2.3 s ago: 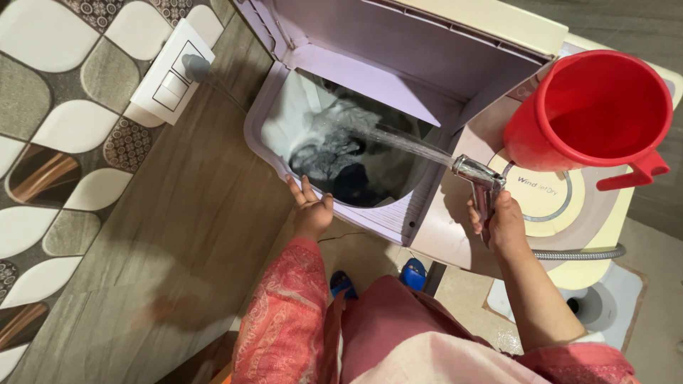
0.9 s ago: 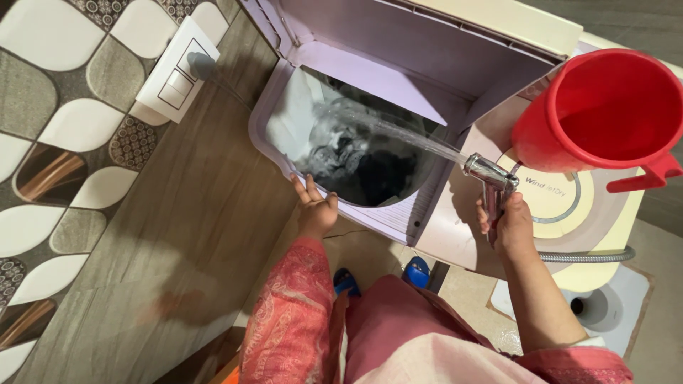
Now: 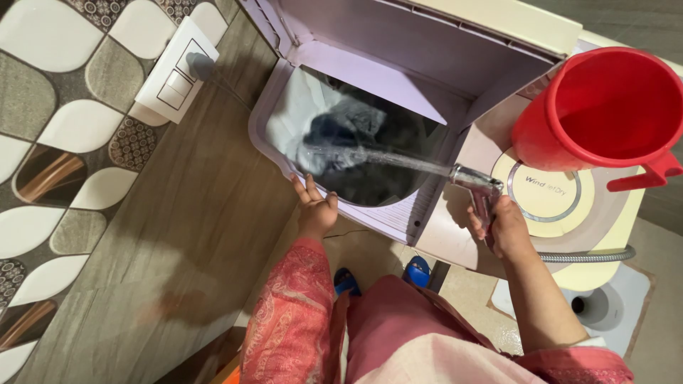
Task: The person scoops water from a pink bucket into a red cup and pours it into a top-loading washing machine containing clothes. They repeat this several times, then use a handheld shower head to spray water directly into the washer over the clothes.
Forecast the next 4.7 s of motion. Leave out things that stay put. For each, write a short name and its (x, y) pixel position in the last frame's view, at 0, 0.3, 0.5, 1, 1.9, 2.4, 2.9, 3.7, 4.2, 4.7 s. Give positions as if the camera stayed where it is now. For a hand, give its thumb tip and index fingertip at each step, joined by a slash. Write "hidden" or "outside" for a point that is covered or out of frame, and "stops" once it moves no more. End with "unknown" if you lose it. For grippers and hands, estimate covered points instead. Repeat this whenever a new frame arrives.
chrome handheld spray head: (481, 190) (497, 184) stops
right hand: (507, 192)/(469, 210) (526, 191)/(480, 201) stops

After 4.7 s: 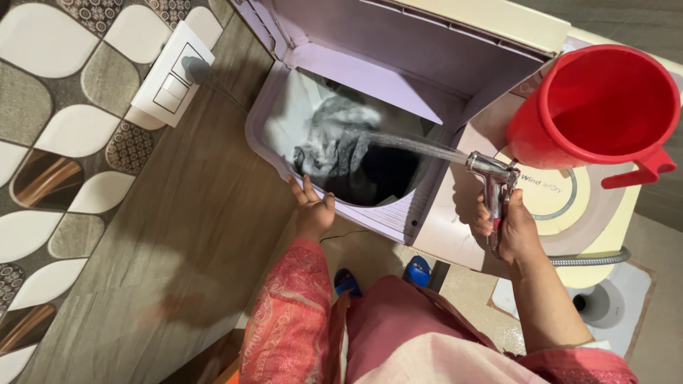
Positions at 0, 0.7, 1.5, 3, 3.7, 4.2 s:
chrome handheld spray head: (494, 181) (493, 181) (494, 183) (492, 190) (641, 282) outside
left hand: (331, 197)/(305, 178) (331, 198)/(305, 179) (331, 198)/(305, 178) (330, 193)/(305, 175) (415, 213)/(422, 184) (571, 243)/(590, 226)
right hand: (522, 191)/(479, 198) (522, 190)/(479, 198) (522, 192)/(479, 199) (525, 194)/(480, 205) (614, 291)/(606, 271) outside

